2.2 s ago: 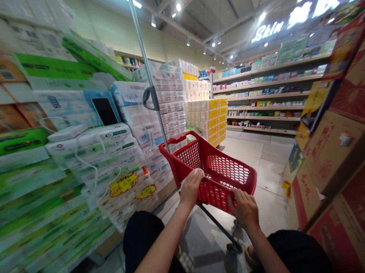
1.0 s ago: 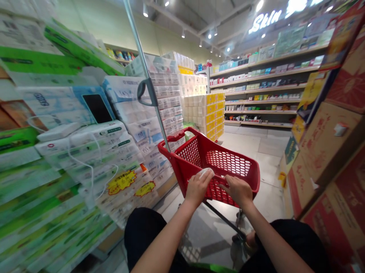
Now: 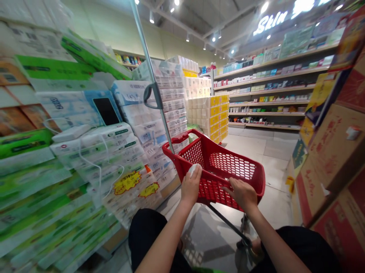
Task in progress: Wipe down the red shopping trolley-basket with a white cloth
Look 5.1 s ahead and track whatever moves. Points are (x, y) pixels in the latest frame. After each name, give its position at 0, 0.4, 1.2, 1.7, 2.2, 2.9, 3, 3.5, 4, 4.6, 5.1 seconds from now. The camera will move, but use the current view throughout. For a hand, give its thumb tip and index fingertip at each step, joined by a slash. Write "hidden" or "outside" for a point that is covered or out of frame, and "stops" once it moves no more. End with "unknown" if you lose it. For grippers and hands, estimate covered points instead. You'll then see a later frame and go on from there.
white cloth: (194, 171) (202, 174) (192, 168) (197, 170) (211, 177) (210, 177) (201, 172) (220, 181) (207, 177) (193, 169) (219, 182)
left hand: (195, 179)/(202, 168) (202, 182)/(210, 172) (194, 178)/(199, 165) (197, 180)/(202, 167) (210, 188)/(219, 176) (210, 189)/(219, 178) (202, 184)/(209, 173) (221, 194)/(228, 183) (210, 189)/(216, 175) (194, 181)/(199, 168) (225, 198)/(228, 181)

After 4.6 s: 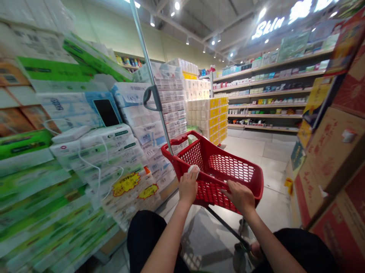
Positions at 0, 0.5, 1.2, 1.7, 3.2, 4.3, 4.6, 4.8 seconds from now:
red shopping trolley: (213, 174) (212, 174) (214, 173) (213, 176) (214, 172) (219, 173) stops
white cloth: (193, 171) (218, 183) (221, 192) (220, 193) (224, 177) (207, 181) (224, 178) (204, 179)
left hand: (193, 183)/(199, 170) (224, 200)/(227, 182) (201, 172)/(201, 166) (200, 176)/(199, 173) (186, 169)/(183, 163) (198, 173)/(195, 167) stops
right hand: (225, 188)/(230, 188) (227, 188)/(227, 186) (234, 187)/(228, 181) (220, 190)/(226, 184) (224, 171)/(222, 169) (210, 174)/(204, 167) (226, 174)/(222, 167) (211, 174)/(207, 164)

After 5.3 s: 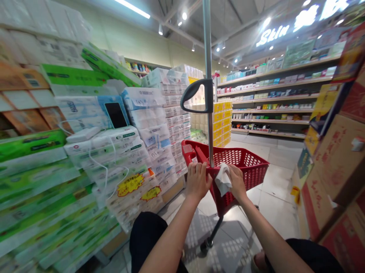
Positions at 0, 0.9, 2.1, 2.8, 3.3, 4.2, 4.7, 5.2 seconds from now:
white cloth: (223, 179) (228, 183) (232, 181) (214, 177) (218, 175) (231, 179) (227, 181) (229, 169)
left hand: (209, 174)/(207, 165) (217, 176)/(218, 167) (212, 169)/(215, 168) (213, 168)/(216, 166) (217, 172)/(216, 164) (216, 174)/(217, 169) (213, 173)/(213, 168) (217, 175)/(217, 168)
right hand: (227, 173)/(224, 165) (233, 179)/(231, 175) (234, 177)/(234, 173) (217, 175)/(216, 172) (219, 175)/(220, 169) (236, 174)/(233, 167) (229, 172)/(227, 166) (224, 156)/(228, 153)

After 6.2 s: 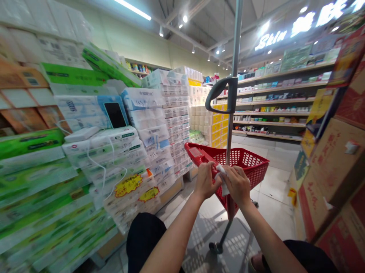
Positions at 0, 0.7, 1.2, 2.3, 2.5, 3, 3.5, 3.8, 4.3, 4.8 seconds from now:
white cloth: (222, 178) (239, 149) (223, 169) (216, 188) (223, 187) (227, 182) (238, 186) (240, 189) (245, 179) (261, 184)
left hand: (218, 178)/(216, 165) (219, 180)/(219, 169) (215, 178)/(215, 168) (214, 176)/(216, 169) (213, 174)/(215, 167) (225, 173)/(226, 168) (230, 177)/(232, 163) (214, 173)/(214, 156) (232, 174)/(224, 157) (232, 173)/(230, 156)
right hand: (223, 175)/(220, 166) (242, 145)/(239, 140) (225, 172)/(219, 169) (216, 182)/(215, 181) (227, 179)/(227, 178) (231, 174)/(232, 174) (240, 176)/(240, 173) (243, 179)/(244, 177) (248, 172)/(247, 168) (263, 173)/(258, 164)

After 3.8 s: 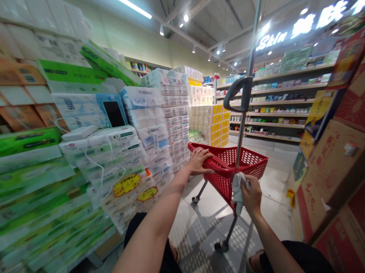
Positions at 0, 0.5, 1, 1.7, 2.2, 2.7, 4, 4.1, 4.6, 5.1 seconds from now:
red shopping trolley: (231, 171) (227, 170) (224, 171) (217, 168) (216, 167) (217, 168) stops
white cloth: (238, 190) (244, 180) (260, 184) (230, 163) (225, 165) (229, 162) (225, 163) (226, 164) (253, 165) (236, 172)
left hand: (213, 173)/(213, 156) (231, 174)/(223, 157) (231, 173)/(229, 156) (224, 168)/(217, 154) (224, 167)/(219, 154) (224, 167)/(220, 150) (225, 167)/(222, 149) (226, 169)/(222, 150) (223, 170)/(226, 151) (217, 168)/(225, 150)
right hand: (242, 180)/(243, 177) (247, 172)/(246, 168) (262, 173)/(257, 164) (230, 170)/(227, 158) (226, 164)/(222, 157) (228, 158)/(226, 156) (224, 166)/(220, 158) (227, 169)/(223, 160) (255, 163)/(254, 155) (242, 173)/(236, 162)

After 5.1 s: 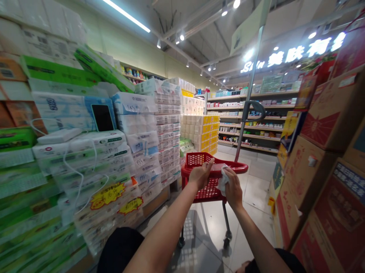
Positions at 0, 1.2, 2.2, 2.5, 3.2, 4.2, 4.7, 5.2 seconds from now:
red shopping trolley: (208, 177) (210, 176) (208, 176) (206, 177) (203, 176) (198, 179) (196, 182) (194, 187)
white cloth: (224, 180) (219, 179) (231, 173) (213, 180) (216, 183) (238, 190) (216, 179) (210, 182)
left hand: (206, 176)/(214, 159) (215, 181)/(218, 160) (205, 182)/(205, 168) (211, 182)/(211, 172) (216, 185)/(213, 177) (210, 187)/(210, 174) (207, 187)/(208, 172) (211, 197)/(212, 182)
right hand: (229, 182)/(224, 171) (220, 180)/(215, 170) (229, 168)/(226, 163) (214, 174)/(211, 173) (218, 182)/(213, 174) (238, 177)/(234, 174) (218, 181)/(214, 175) (213, 183)/(211, 179)

